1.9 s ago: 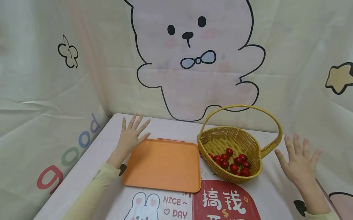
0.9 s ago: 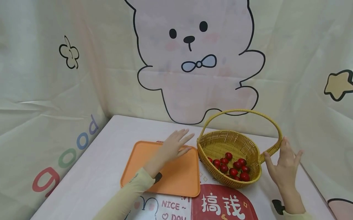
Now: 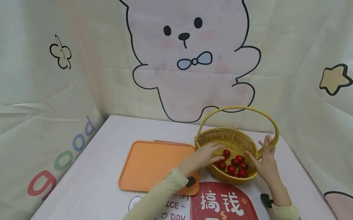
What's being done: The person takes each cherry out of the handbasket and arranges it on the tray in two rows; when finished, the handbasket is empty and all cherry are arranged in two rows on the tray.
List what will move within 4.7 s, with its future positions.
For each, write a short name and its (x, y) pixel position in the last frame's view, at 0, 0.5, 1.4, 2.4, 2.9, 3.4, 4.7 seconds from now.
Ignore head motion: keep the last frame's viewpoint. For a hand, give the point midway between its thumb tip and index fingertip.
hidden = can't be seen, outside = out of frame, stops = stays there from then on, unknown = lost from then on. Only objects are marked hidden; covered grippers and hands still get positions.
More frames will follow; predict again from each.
red cherry: hidden hidden hidden (240, 160) (229, 155) (214, 150) (189, 142)
left hand: (229, 153) (240, 162) (248, 175) (245, 161) (233, 157) (219, 152) (195, 145)

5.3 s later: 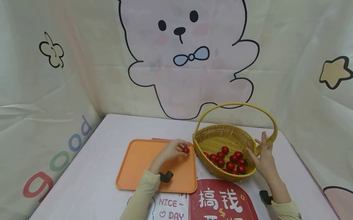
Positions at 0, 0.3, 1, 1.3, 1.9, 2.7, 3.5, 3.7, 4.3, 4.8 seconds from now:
red cherry: (186, 150) (186, 155) (187, 158) stops
left hand: (191, 151) (191, 156) (190, 158) (192, 155) (203, 151) (214, 150) (212, 154) stops

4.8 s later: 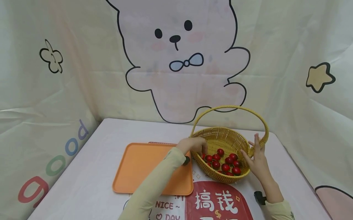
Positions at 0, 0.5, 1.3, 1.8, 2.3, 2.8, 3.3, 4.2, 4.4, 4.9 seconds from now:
red cherry: (204, 156) (205, 151) (205, 147) (198, 145) (189, 145) (183, 146) (177, 150) (175, 156) stops
left hand: (207, 157) (209, 154) (210, 148) (204, 146) (195, 147) (187, 148) (182, 151) (180, 159) stops

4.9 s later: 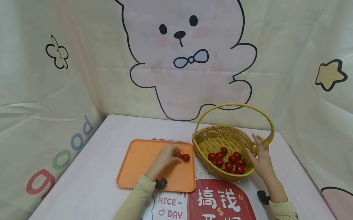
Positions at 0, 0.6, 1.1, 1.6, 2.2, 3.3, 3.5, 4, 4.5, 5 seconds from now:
left hand: (183, 158) (183, 157) (181, 157) (190, 152) (210, 152) (217, 156) (217, 157) (217, 159) (217, 160) (219, 158)

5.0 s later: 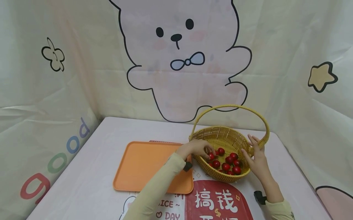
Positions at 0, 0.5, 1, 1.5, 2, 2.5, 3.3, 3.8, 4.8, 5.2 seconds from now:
red cherry: (211, 156) (213, 157) (208, 150) (199, 148) (182, 147) (172, 149) (168, 154) (169, 155) hidden hidden
left hand: (216, 158) (218, 158) (213, 153) (203, 149) (187, 149) (177, 151) (172, 155) (173, 156) (182, 152) (199, 155)

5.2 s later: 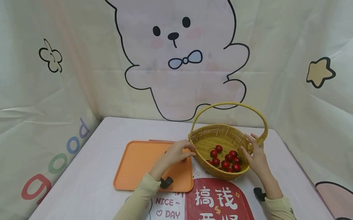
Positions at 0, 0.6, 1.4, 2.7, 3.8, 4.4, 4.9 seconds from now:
red cherry: (210, 163) (210, 163) hidden (211, 162) (212, 154) (199, 148) (188, 148)
left hand: (198, 153) (212, 152) (213, 161) (215, 162) (215, 155) (204, 150) (193, 150)

